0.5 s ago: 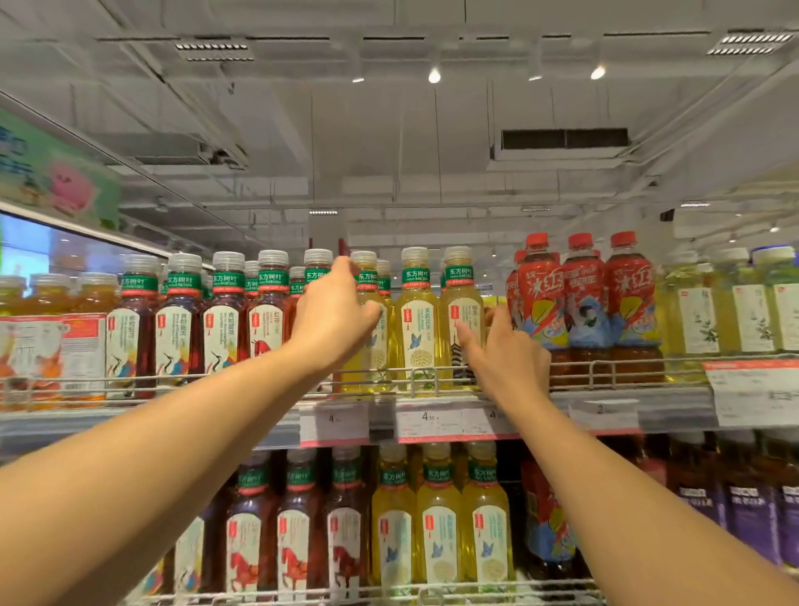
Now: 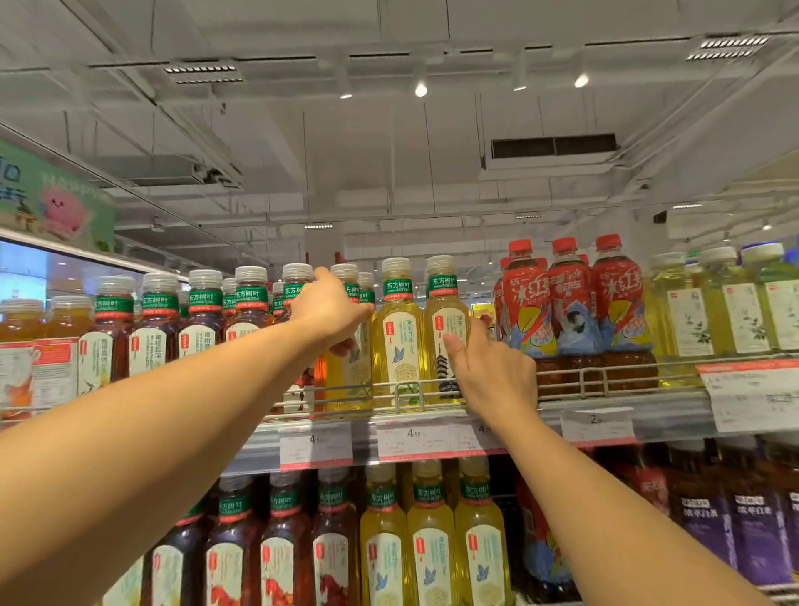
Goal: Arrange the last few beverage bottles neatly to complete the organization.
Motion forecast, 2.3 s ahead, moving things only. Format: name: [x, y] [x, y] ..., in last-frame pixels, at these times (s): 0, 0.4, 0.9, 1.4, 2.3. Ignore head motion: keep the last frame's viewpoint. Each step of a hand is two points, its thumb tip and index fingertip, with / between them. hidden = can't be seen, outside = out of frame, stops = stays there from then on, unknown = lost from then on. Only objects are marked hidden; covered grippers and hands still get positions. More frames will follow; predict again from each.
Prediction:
yellow tea bottle with green neck label: [348, 340] [353, 339] [342, 337] [314, 342] hidden
left hand: [371, 304]/[332, 282] [361, 296]/[349, 297] [340, 323]/[337, 299] [98, 303]/[110, 279] [127, 279]/[118, 275]
right hand: [451, 329]/[477, 317] [454, 330]/[474, 326] [453, 332]/[477, 312] [262, 317]/[266, 305] [123, 295]/[175, 291]

